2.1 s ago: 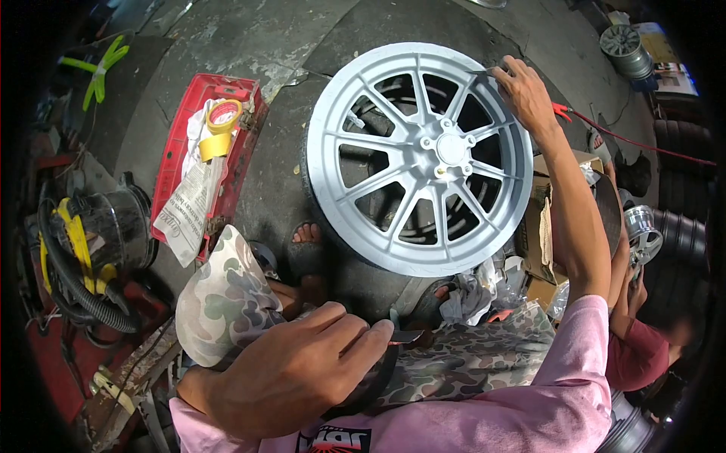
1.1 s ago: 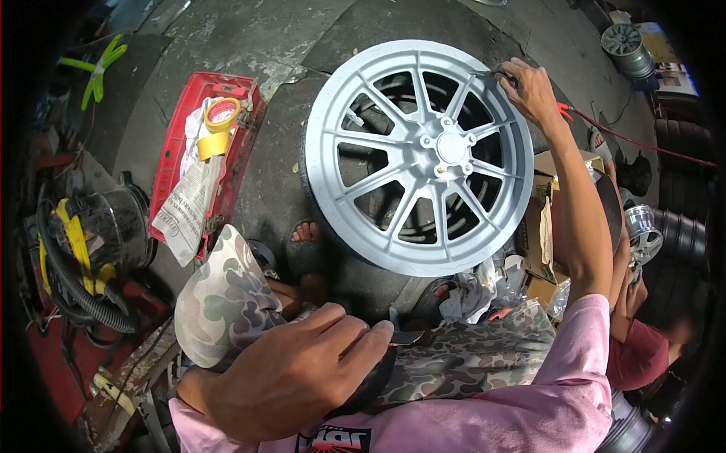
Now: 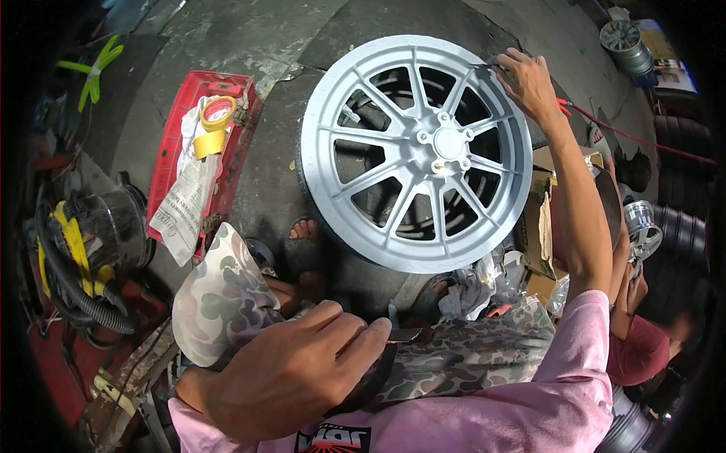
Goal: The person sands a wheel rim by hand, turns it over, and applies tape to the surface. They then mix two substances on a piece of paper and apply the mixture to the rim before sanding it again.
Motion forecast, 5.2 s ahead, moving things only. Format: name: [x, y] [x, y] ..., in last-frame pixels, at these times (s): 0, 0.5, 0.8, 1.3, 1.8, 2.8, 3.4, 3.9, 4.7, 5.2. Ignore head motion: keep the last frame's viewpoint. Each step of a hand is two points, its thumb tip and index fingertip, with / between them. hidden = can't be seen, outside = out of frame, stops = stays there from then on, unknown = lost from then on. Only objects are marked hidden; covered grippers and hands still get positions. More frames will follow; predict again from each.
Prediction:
thin metal putty spatula: [488, 66] [486, 65] [486, 64] [485, 67] [484, 65] [482, 64] [480, 64] [510, 77] [538, 320] [517, 356]
small card with orange putty: [403, 335] [404, 333] [405, 333] [404, 333] [405, 332] [404, 333] [403, 335] [407, 347] [446, 362] [466, 371]
left hand: [355, 366]/[373, 324] [355, 363]/[373, 321] [356, 363]/[374, 321] [354, 363]/[375, 321] [353, 359]/[380, 322] [354, 362]/[374, 321] [352, 368]/[371, 323] [360, 361]/[384, 333] [425, 368]/[438, 348] [450, 376]/[455, 357]
right hand: [500, 70]/[497, 61] [500, 73]/[498, 63] [500, 72]/[498, 62] [500, 78]/[499, 68] [501, 78]/[493, 63] [502, 75]/[494, 63] [503, 75]/[493, 62] [529, 95]/[523, 80] [522, 328]/[520, 321] [497, 374]/[491, 364]

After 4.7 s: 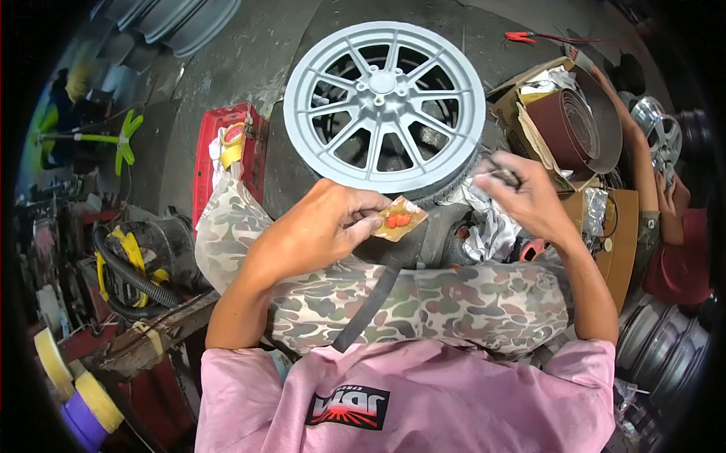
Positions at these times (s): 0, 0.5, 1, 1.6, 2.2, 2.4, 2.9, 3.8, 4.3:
thin metal putty spatula: [500, 171] [483, 206] [498, 185] [523, 162] [587, 151] [588, 158] [586, 159] [594, 183] hidden
small card with orange putty: [398, 220] [425, 227] [457, 202] [486, 169] [549, 147] [552, 152] [550, 154] [565, 176] [513, 211]
left hand: [373, 223]/[386, 207] [403, 231]/[411, 217] [287, 70]/[282, 73] [319, 63]/[301, 62] [325, 64]/[299, 61] [321, 61]/[298, 61] [325, 72]/[301, 62] [332, 73]/[319, 66] [468, 234]/[456, 228]
right hand: [482, 181]/[485, 182] [467, 230]/[464, 228] [493, 205]/[494, 196] [518, 172]/[524, 172] [569, 153]/[570, 159] [572, 159]/[573, 164] [570, 160]/[571, 166] [581, 184]/[577, 187] [522, 223]/[520, 228]

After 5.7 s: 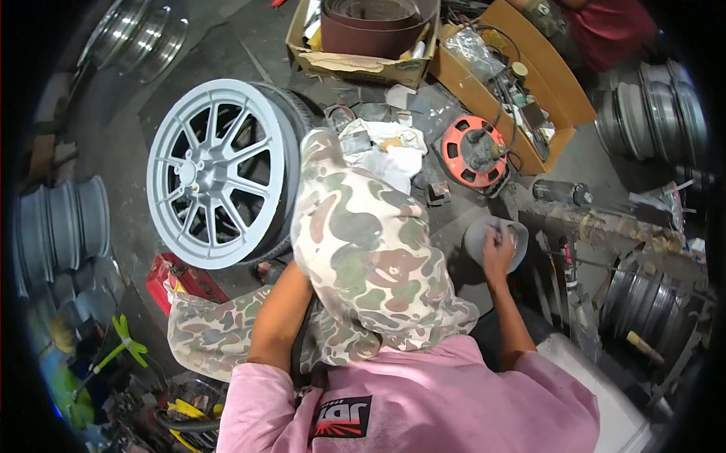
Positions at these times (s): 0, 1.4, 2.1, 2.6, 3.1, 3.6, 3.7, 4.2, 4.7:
small grey sandpaper piece: hidden hidden hidden hidden hidden hidden hidden [277, 58] [172, 224]
left hand: [355, 210]/[352, 207] [391, 182]/[392, 178] [355, 184]/[353, 182] outside outside [171, 310]/[250, 314] [236, 323]/[245, 327] [220, 353]/[212, 346] [218, 358]/[208, 350]
right hand: [488, 229]/[490, 223] [444, 194]/[449, 188] [433, 228]/[432, 223] [412, 204]/[414, 199] [388, 160]/[391, 153] [406, 118]/[407, 108] [404, 117]/[404, 109] [278, 68]/[271, 65] [174, 226]/[168, 219]

